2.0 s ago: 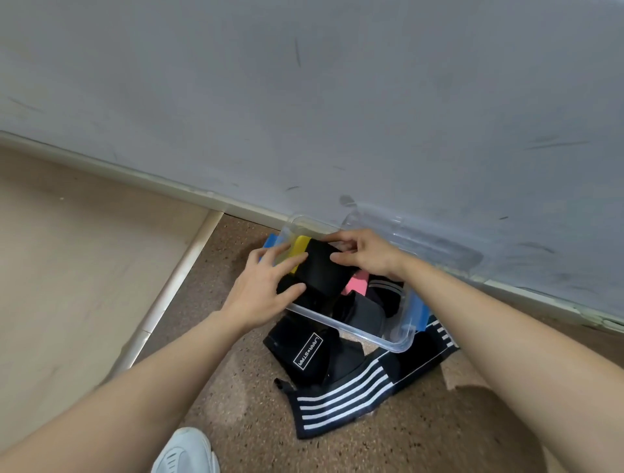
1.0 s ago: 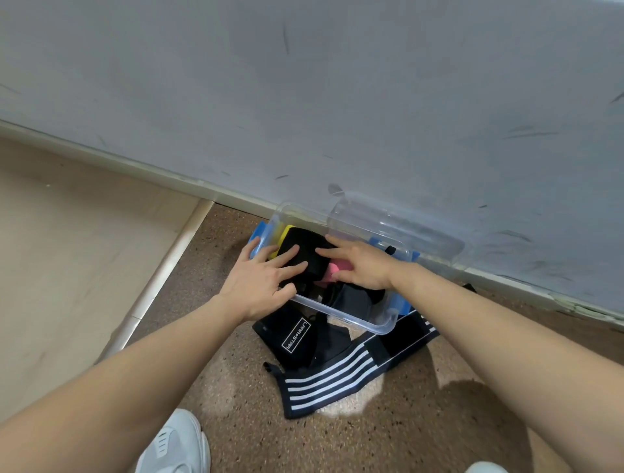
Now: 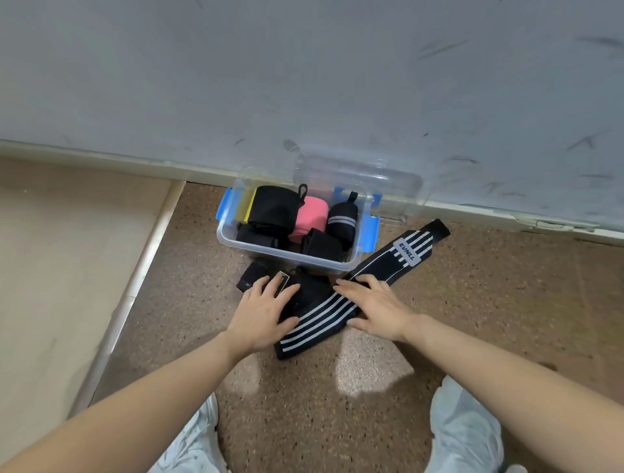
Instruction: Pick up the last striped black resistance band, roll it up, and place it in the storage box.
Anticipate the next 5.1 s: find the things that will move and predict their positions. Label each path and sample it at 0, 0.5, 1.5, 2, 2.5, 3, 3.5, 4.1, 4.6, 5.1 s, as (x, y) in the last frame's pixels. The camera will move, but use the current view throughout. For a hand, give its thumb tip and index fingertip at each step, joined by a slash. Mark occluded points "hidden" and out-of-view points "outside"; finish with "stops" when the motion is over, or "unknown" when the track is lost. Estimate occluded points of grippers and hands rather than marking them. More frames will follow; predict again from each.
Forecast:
black wrap with grey stripes and LARA STAR label: (285, 289) (267, 304) (274, 327) (279, 311) (275, 298) (277, 307) (264, 316) (252, 279) (295, 187) (280, 185)
black wrap with white stripes and EVNLL label: (359, 288) (382, 334) (374, 352) (357, 396) (354, 396) (346, 397) (371, 392) (379, 347) (412, 287) (348, 221)
left hand: (298, 318)/(296, 282) (276, 315)/(265, 293) (289, 349)/(304, 335) (267, 294)/(272, 284) (253, 321)/(247, 272) (271, 332)/(259, 305) (256, 311)/(251, 307) (240, 225)/(247, 239) (287, 69)/(297, 33) (324, 51)/outside
right hand: (348, 322)/(334, 286) (364, 354)/(370, 354) (390, 269)/(401, 262) (350, 324)/(359, 330) (335, 317)/(348, 325) (297, 320)/(307, 326) (348, 305)/(349, 305) (368, 252)/(380, 277) (413, 55)/(405, 67) (375, 66)/(384, 79)

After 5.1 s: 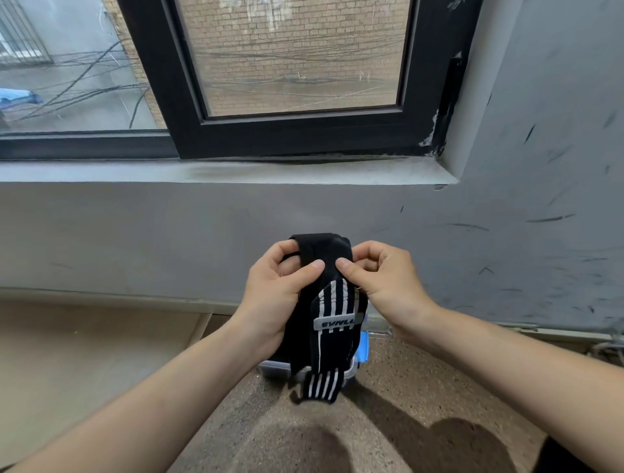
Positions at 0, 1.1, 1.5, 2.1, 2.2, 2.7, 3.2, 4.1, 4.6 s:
black wrap with grey stripes and LARA STAR label: (300, 312) (339, 304) (323, 306) (307, 310) (303, 315) (322, 328) (291, 322) (327, 314) (323, 323)
black wrap with white stripes and EVNLL label: (336, 327) (370, 320) (355, 328) (340, 347) (340, 348) (368, 357) (360, 344) (398, 371) (355, 356)
left hand: (320, 265)/(315, 246) (328, 272)/(329, 271) (321, 272)/(316, 270) (319, 282)/(319, 249) (320, 283)/(320, 248) (325, 283)/(313, 231) (318, 291)/(330, 246) (314, 302)/(316, 261) (325, 312)/(327, 260)
right hand: (339, 263)/(344, 266) (358, 253)/(352, 249) (348, 271)/(348, 260) (344, 273)/(351, 266) (344, 275)/(349, 264) (353, 289)/(349, 267) (362, 299)/(351, 282) (381, 291)/(371, 273) (358, 286)/(358, 266)

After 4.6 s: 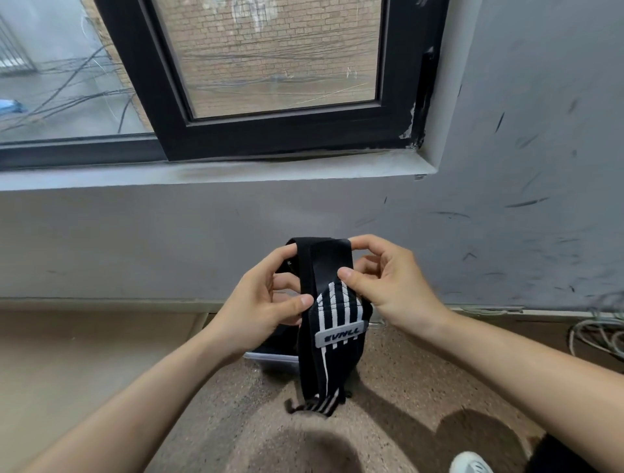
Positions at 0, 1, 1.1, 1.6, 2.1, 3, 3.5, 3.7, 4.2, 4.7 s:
black wrap with grey stripes and LARA STAR label: (308, 307) (326, 296) (327, 307) (321, 336) (303, 341) (336, 338) (315, 333) (314, 332) (320, 346) (329, 333)
black wrap with white stripes and EVNLL label: (339, 336) (361, 321) (366, 331) (383, 363) (326, 396) (315, 386) (286, 388) (288, 387) (286, 407) (301, 397)
left hand: (310, 298)/(310, 249) (288, 261)/(284, 274) (295, 270)/(299, 255) (307, 318)/(298, 323) (310, 283)/(316, 284) (306, 276)/(301, 257) (304, 274)/(308, 267) (301, 270)/(306, 266) (326, 298)/(331, 291) (310, 279)/(321, 275)
right hand: (340, 272)/(339, 252) (345, 273)/(335, 263) (344, 284)/(330, 277) (361, 299)/(357, 301) (322, 327)/(317, 276) (341, 275)/(336, 241) (344, 272)/(338, 247) (341, 288)/(328, 259) (364, 227)/(363, 234) (349, 279)/(349, 274)

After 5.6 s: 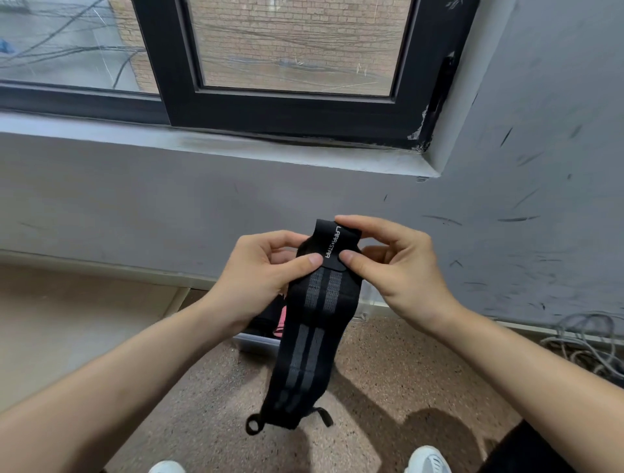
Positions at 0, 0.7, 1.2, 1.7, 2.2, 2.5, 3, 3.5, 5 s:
black wrap with grey stripes and LARA STAR label: (314, 317) (309, 325) (309, 313) (317, 312) (329, 312) (325, 312) (312, 284) (310, 275) (310, 281)
black wrap with white stripes and EVNLL label: hidden (280, 364) (279, 356) (333, 371) (299, 350) (286, 359) (320, 374) (276, 319) (313, 222)
left hand: (315, 261)/(318, 251) (320, 281)/(314, 244) (307, 261)/(312, 238) (316, 251)/(318, 237) (316, 273)/(320, 238) (320, 266)/(321, 228) (313, 225)/(323, 207) (307, 223)/(310, 201) (312, 219)/(321, 227)
right hand: (342, 255)/(338, 220) (333, 282)/(341, 268) (338, 253)/(331, 243) (345, 253)/(339, 230) (335, 271)/(326, 240) (338, 258)/(325, 225) (341, 216)/(332, 188) (324, 242)/(317, 185) (320, 250)/(319, 218)

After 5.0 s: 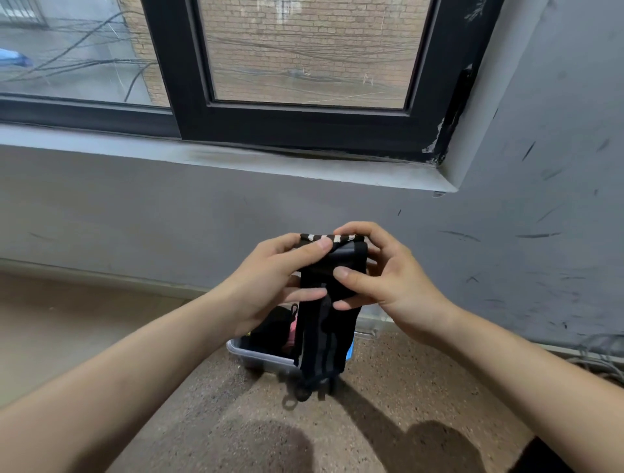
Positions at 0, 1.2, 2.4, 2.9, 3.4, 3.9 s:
black wrap with grey stripes and LARA STAR label: (327, 307) (332, 318) (330, 319) (321, 325) (332, 317) (329, 311)
black wrap with white stripes and EVNLL label: (330, 244) (335, 256) (342, 254) (326, 265) (338, 255) (333, 268)
left hand: (329, 242)/(337, 248) (331, 245)/(336, 241) (338, 260)/(340, 251) (327, 260)/(322, 241) (340, 271)/(331, 240) (331, 251)/(339, 271)
right hand: (337, 273)/(336, 239) (344, 274)/(350, 223) (356, 252)/(344, 235) (336, 278)/(330, 236) (351, 258)/(343, 235) (343, 296)/(348, 246)

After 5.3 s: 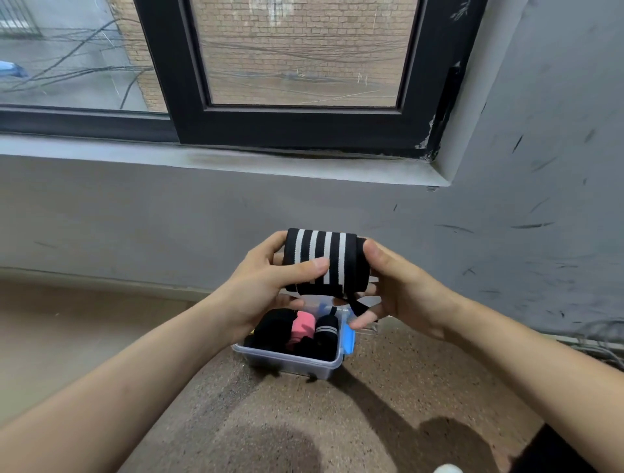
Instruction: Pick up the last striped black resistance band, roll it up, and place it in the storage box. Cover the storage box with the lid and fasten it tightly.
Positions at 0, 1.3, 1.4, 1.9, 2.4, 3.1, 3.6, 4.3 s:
black wrap with white stripes and EVNLL label: (325, 261) (313, 318) (315, 319) (313, 323) (312, 326) stops
left hand: (329, 265)/(320, 245) (323, 323)/(303, 306) (326, 322)/(303, 309) (304, 328)/(302, 320) (307, 338)/(314, 325) (309, 347)/(311, 323) (310, 353)/(311, 328) (231, 312)/(236, 306)
right hand: (357, 249)/(329, 246) (326, 322)/(316, 301) (328, 322)/(319, 303) (322, 346)/(314, 328) (324, 341)/(312, 331) (356, 308)/(359, 297) (380, 302)/(384, 298) (373, 307)/(376, 300)

